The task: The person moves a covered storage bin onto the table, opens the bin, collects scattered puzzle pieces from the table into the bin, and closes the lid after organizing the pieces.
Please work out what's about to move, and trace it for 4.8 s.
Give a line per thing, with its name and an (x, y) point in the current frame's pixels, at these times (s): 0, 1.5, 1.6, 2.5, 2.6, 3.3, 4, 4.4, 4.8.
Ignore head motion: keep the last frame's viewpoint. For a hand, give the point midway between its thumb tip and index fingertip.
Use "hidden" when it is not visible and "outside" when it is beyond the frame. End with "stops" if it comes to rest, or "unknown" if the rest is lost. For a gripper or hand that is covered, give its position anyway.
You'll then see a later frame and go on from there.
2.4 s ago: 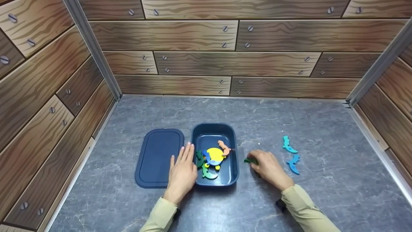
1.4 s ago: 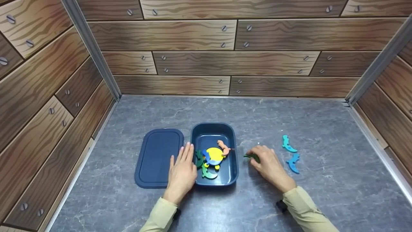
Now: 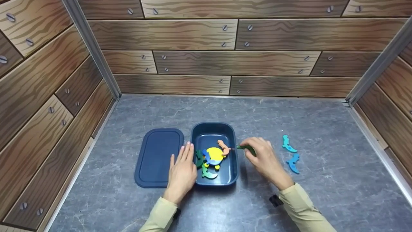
dark green lizard-shaped puzzle piece: (248, 148) (238, 139) (236, 138) (226, 139) (225, 139) (217, 145) (224, 159) (228, 165) (228, 165)
right hand: (247, 150) (236, 141) (235, 141) (225, 142) (224, 142) (218, 146) (215, 148) (218, 147) (225, 147)

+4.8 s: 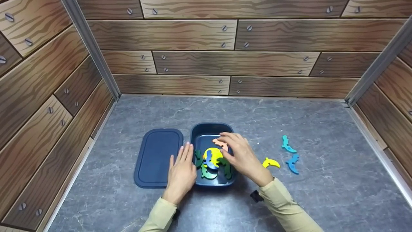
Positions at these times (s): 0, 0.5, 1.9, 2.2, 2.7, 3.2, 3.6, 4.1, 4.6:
right hand: (224, 147) (241, 149) (268, 167) (268, 169) (268, 170) (268, 169) (267, 167) (267, 166) (264, 162)

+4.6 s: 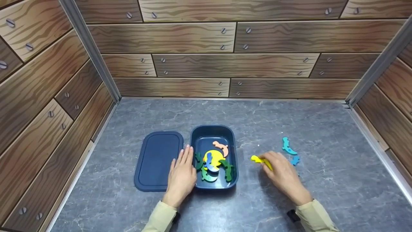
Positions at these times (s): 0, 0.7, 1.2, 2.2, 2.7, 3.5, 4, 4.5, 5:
yellow lizard-shaped puzzle piece: (263, 161) (257, 158) (253, 151) (243, 144) (237, 143) (225, 143) (219, 145) (215, 147) (219, 168)
right hand: (264, 164) (257, 160) (254, 154) (244, 148) (238, 146) (226, 146) (222, 148) (219, 149) (217, 150)

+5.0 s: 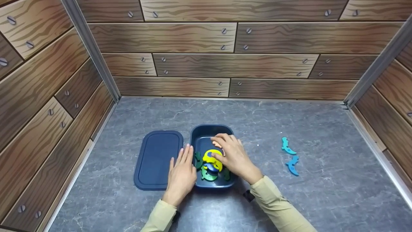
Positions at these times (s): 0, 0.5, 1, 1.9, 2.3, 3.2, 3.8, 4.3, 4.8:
right hand: (217, 149) (227, 147) (238, 147) (262, 148) (275, 150) (288, 158) (294, 165) stops

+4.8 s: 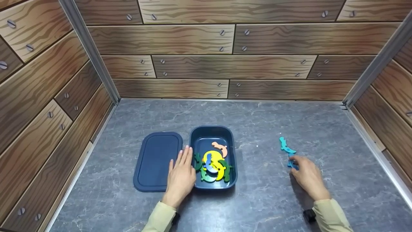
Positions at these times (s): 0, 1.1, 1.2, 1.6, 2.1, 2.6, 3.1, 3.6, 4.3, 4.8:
sky blue lizard-shaped puzzle piece: (292, 164) (282, 156) (281, 155) (278, 153) (270, 149) (261, 145) (256, 143) (249, 140) (235, 140) (222, 143)
right hand: (293, 165) (286, 159) (285, 159) (281, 156) (274, 153) (267, 150) (262, 148) (255, 145) (242, 145) (230, 149)

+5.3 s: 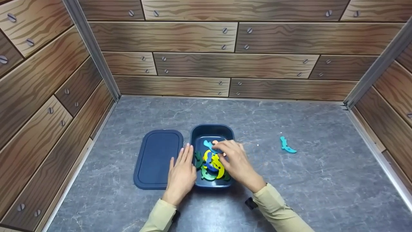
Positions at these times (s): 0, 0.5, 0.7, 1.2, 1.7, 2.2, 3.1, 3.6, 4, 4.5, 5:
sky blue lizard-shaped puzzle piece: (212, 148) (199, 157) stops
right hand: (221, 154) (218, 155) (223, 152) (240, 147) (253, 143) (266, 140) (281, 139) (284, 141) (286, 141) (286, 144) (285, 146)

